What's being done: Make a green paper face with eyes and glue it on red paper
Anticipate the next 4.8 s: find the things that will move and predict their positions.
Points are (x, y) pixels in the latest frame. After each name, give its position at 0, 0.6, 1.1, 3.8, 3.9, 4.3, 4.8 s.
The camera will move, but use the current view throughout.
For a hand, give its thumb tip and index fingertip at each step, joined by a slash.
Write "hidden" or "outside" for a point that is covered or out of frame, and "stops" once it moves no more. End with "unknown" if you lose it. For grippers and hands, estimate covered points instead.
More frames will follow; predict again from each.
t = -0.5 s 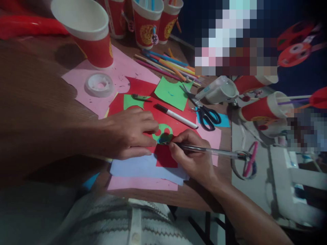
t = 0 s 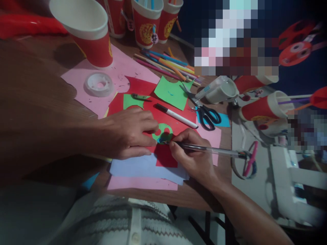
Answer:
clear ballpoint pen with black grip: (204, 149) (206, 149) (207, 149) (223, 139) (231, 141) (226, 138) (222, 138)
right hand: (171, 143)/(176, 147) (172, 144)/(177, 146) (172, 144)/(178, 147) (192, 131)/(195, 134) (199, 129)/(202, 129) (196, 127)/(200, 123) (190, 128)/(193, 126)

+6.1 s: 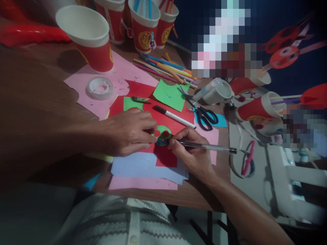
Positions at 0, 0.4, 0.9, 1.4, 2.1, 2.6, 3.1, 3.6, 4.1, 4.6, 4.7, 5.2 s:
clear ballpoint pen with black grip: (199, 145) (199, 146) (199, 145) (200, 146) (201, 145) (202, 145) (202, 145) (204, 144) (208, 141) (213, 137) (217, 136) (217, 136)
left hand: (150, 144)/(152, 145) (150, 145)/(151, 145) (151, 147)/(150, 146) (151, 147)/(151, 146) (152, 147)/(149, 145) (152, 148)/(150, 145) (152, 147)/(150, 146) (152, 147)/(151, 146) (151, 147)/(150, 146) (152, 136)/(155, 140) (151, 132)/(155, 136) (150, 133)/(162, 128)
right hand: (171, 141)/(174, 145) (171, 142)/(174, 145) (171, 141)/(175, 145) (172, 142)/(176, 146) (173, 140)/(177, 145) (174, 140)/(178, 144) (175, 141)/(179, 145) (176, 141)/(179, 145) (179, 138)/(183, 142) (191, 127)/(192, 125) (193, 127)/(195, 124) (195, 125)/(196, 121)

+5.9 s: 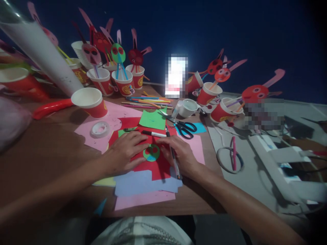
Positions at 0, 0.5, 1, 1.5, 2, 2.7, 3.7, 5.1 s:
clear ballpoint pen with black grip: (172, 151) (166, 153) (166, 150) (170, 148) (176, 147) (178, 135) (170, 139) (168, 138)
round green paper face: (151, 152) (151, 152) (151, 154) (151, 152) (153, 152) (144, 143) (138, 144) (139, 146)
left hand: (144, 158)/(150, 146) (145, 158)/(149, 146) (142, 147)/(147, 144) (147, 150)/(148, 153) (148, 150)/(146, 157) (139, 141)/(134, 149) (132, 141)/(127, 148) (139, 150)/(140, 139)
right hand: (165, 148)/(157, 143) (161, 150)/(154, 143) (160, 151)/(154, 143) (161, 149)/(158, 139) (160, 146)/(161, 138) (179, 137)/(168, 130) (168, 144)/(162, 143) (166, 146)/(159, 145)

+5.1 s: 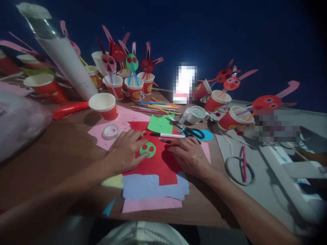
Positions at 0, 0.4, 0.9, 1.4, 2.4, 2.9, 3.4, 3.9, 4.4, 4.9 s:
pink paper sheet with notched corner: (152, 204) (152, 204) (143, 206) (142, 208) (143, 225) (147, 195) (189, 142) (155, 133) (153, 126) (147, 117)
left hand: (148, 153)/(148, 143) (148, 153)/(147, 142) (146, 150)/(147, 143) (143, 145)/(146, 143) (145, 147)/(147, 142) (145, 146)/(147, 142) (144, 146)/(145, 144) (135, 130)/(140, 141) (143, 136)/(136, 138) (134, 130)/(130, 131)
right hand: (174, 151)/(167, 150) (161, 188)/(160, 183) (153, 234)/(154, 209) (153, 230)/(152, 212) outside/(152, 238) (175, 215)/(169, 217) (226, 150)/(223, 152) (186, 153)/(176, 150) (173, 151)/(164, 151) (182, 133)/(181, 119)

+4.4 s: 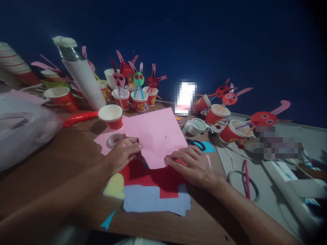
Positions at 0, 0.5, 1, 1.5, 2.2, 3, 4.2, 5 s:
pink paper sheet with notched corner: (156, 136) (151, 128) (166, 120) (167, 116) (192, 168) (150, 123) (150, 131) (147, 130)
left hand: (146, 146)/(140, 147) (139, 140)/(135, 141) (134, 145)/(137, 144) (141, 143)/(139, 147) (139, 162)/(142, 166) (148, 147)/(149, 147) (143, 141)/(140, 138) (146, 145)/(142, 144)
right hand: (175, 162)/(166, 162) (183, 145)/(183, 131) (182, 133)/(180, 137) (194, 123)/(189, 132) (171, 116)/(168, 112) (169, 122)/(167, 118) (194, 143)/(192, 140) (197, 147)/(191, 139)

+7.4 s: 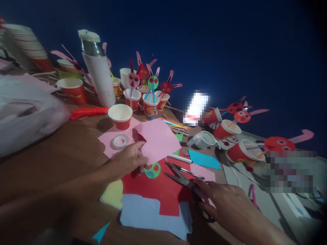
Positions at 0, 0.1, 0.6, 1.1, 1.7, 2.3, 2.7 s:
pink paper sheet with notched corner: (157, 140) (158, 140) (159, 141) (157, 142) (158, 142) (157, 142) (148, 136)
left hand: (150, 159)/(148, 144) (149, 161)/(147, 144) (148, 162)/(147, 143) (147, 163)/(147, 143) (146, 163)/(146, 143) (149, 150)/(147, 142) (145, 145)/(143, 134)
right hand: (207, 199)/(195, 182) (207, 197)/(197, 184) (201, 174)/(192, 168) (172, 135)/(168, 133) (172, 137)/(171, 137) (172, 136)/(170, 137) (168, 130)/(168, 128)

